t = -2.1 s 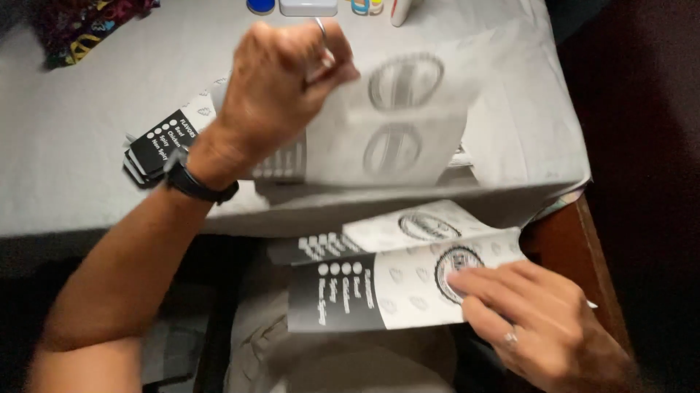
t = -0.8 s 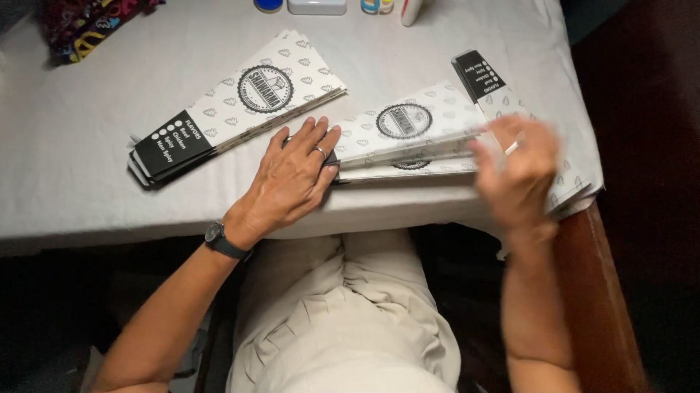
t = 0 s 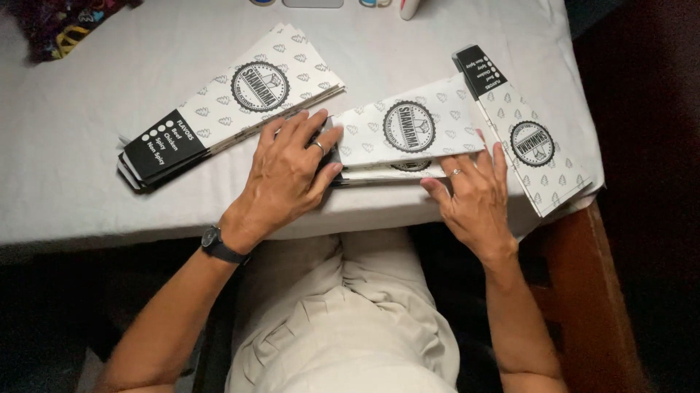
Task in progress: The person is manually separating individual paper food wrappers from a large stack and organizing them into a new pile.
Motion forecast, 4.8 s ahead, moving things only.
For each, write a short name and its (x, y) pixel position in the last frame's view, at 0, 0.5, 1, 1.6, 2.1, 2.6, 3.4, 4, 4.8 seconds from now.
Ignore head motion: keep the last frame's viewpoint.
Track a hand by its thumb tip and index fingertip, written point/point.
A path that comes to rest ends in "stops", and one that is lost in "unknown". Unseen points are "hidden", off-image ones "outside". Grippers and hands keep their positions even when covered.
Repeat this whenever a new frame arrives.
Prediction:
folded shawarma wrapper: (389, 131) (387, 134) (392, 147) hidden hidden hidden hidden hidden hidden
left hand: (341, 167)/(339, 131) (357, 191)/(348, 126) (363, 194)/(356, 132) (375, 203)/(375, 87) (358, 194)/(369, 110) (361, 172)/(359, 129) (335, 175)/(334, 141) (312, 169)/(327, 144) (361, 194)/(352, 111)
right hand: (420, 183)/(437, 157) (423, 181)/(443, 169) (431, 189)/(460, 187) (411, 213)/(405, 105) (439, 189)/(388, 104) (379, 173)/(368, 132) (371, 198)/(366, 182) (362, 200)/(371, 175) (436, 197)/(381, 96)

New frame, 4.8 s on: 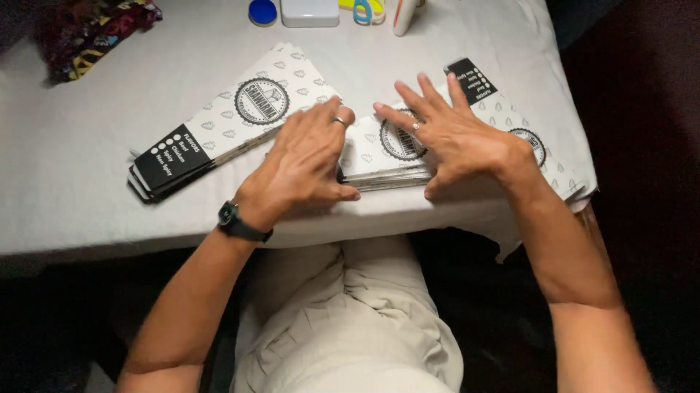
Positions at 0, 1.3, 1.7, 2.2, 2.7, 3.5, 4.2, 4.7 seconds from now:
nested bunch of shawarma wrappers: (514, 133) (514, 133) (514, 133) (527, 138) (564, 134) (410, 220) (408, 235) (449, 339)
pile of separated shawarma wrappers: (381, 144) (384, 145) (399, 147) (388, 149) (394, 178) stops
folded shawarma wrapper: hidden hidden hidden hidden hidden hidden (404, 182) (381, 142)
left hand: (358, 199)/(349, 121) (322, 177)/(311, 135) (289, 171)/(262, 131) (302, 176)/(283, 140) (350, 149)/(355, 131) (391, 204)/(377, 207) (379, 175)/(371, 178) (343, 120)/(331, 145)
right hand: (430, 201)/(375, 107) (408, 154)/(405, 113) (464, 122)/(469, 101) (490, 133)/(493, 119) (633, 115)/(616, 112) (460, 194)/(443, 193) (436, 232)/(455, 215) (505, 358)/(498, 337)

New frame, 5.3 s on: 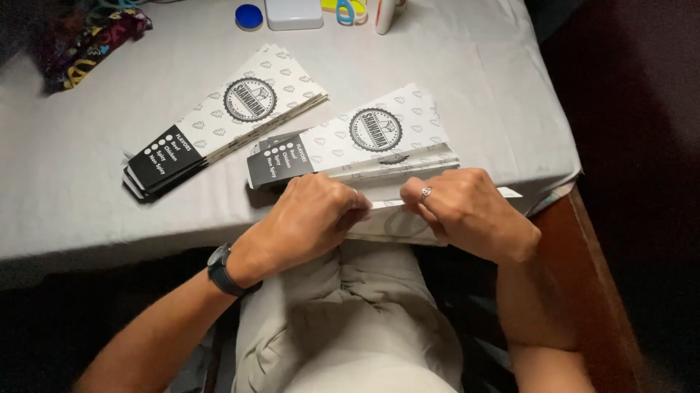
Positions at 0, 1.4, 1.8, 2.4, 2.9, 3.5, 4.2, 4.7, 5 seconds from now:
nested bunch of shawarma wrappers: (394, 221) (405, 230) (386, 230) (392, 235) (437, 273) (392, 212) (392, 228) (399, 219) (408, 248)
folded shawarma wrapper: hidden hidden hidden (392, 203) (367, 122) stops
folded shawarma wrapper: hidden hidden hidden hidden hidden hidden (392, 203) (409, 186) (381, 157)
left hand: (365, 216)/(363, 213) (372, 177)/(339, 172) (368, 216)/(362, 209) (387, 219)/(373, 210) (324, 93)/(312, 113) (370, 230)/(359, 216) (379, 202)/(377, 200) (384, 203)/(374, 199) (345, 133)/(350, 133)
right hand: (414, 193)/(420, 205) (428, 212)/(434, 219) (400, 208)/(393, 190) (405, 212)/(426, 200) (487, 285)/(473, 279) (410, 191)/(420, 205) (411, 206)/(431, 203) (426, 198)/(435, 207) (449, 284)/(449, 282)

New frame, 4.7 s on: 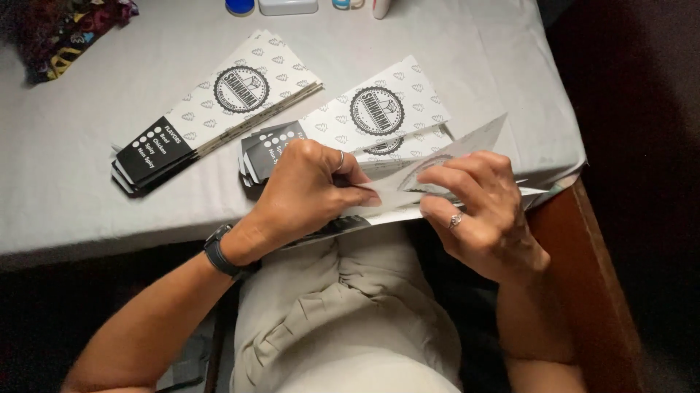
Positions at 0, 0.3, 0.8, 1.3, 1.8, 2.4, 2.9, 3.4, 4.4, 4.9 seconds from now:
nested bunch of shawarma wrappers: (394, 218) (403, 250) (430, 260) (390, 212) (437, 256) (389, 204) (383, 220) (419, 258) (369, 119) (431, 214)
folded shawarma wrapper: (405, 183) (375, 152) (357, 117) (345, 123) hidden hidden hidden hidden hidden hidden
folded shawarma wrapper: hidden hidden hidden hidden (369, 108) (349, 125) (349, 125) hidden hidden hidden
folded shawarma wrapper: hidden hidden hidden hidden hidden hidden (385, 190) (368, 108) hidden hidden
folded shawarma wrapper: hidden hidden hidden hidden hidden hidden hidden hidden (348, 86) (391, 98)
left hand: (379, 199)/(370, 196) (339, 127)/(343, 126) (344, 136)/(335, 141) (365, 209)/(350, 215) (314, 85)/(322, 92) (368, 200)/(353, 207) (375, 211)/(363, 204) (333, 90)/(315, 86) (310, 99)/(280, 91) (314, 72)/(311, 70)
right hand: (422, 195)/(432, 204) (446, 287)/(446, 282) (463, 267)/(466, 267) (408, 202)/(418, 212) (481, 244)/(472, 257) (404, 183)/(424, 194) (397, 201)/(420, 191) (480, 327)/(486, 316) (396, 129)/(414, 94) (467, 253)/(448, 240)

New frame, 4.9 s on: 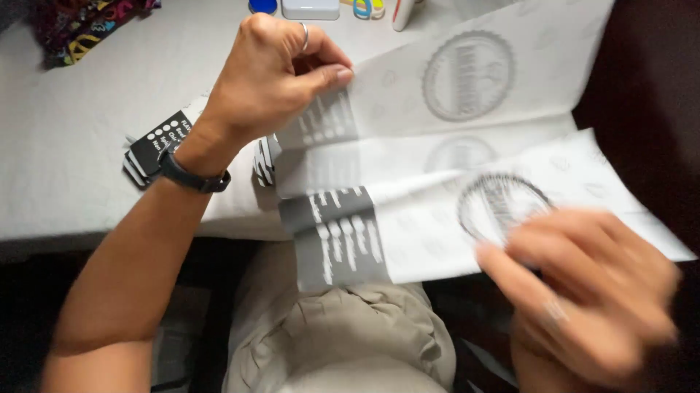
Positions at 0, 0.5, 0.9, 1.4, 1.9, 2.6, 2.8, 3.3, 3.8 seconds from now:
nested bunch of shawarma wrappers: (470, 224) (469, 137) (383, 141) hidden hidden hidden hidden hidden hidden
pile of separated shawarma wrappers: (386, 155) (386, 155) (386, 155) (364, 139) (371, 143) (367, 139) (366, 143) (371, 147) (368, 150)
folded shawarma wrapper: (432, 104) (333, 136) (351, 114) hidden hidden hidden hidden hidden hidden
left hand: (351, 73)/(348, 71) (319, 113)/(315, 124) (241, 90)/(241, 78) (339, 192)/(336, 101) (326, 177)/(343, 119) (357, 160)/(357, 112) (350, 165)/(349, 125) (346, 177)/(321, 128) (305, 160)/(264, 129)
right hand: (509, 266)/(486, 251) (652, 147)/(654, 116) (417, 100)/(414, 107) (404, 197)/(363, 91) (421, 190)/(371, 101) (366, 160)/(361, 110) (360, 163)/(355, 122) (440, 148)/(471, 96) (443, 149)/(468, 107)

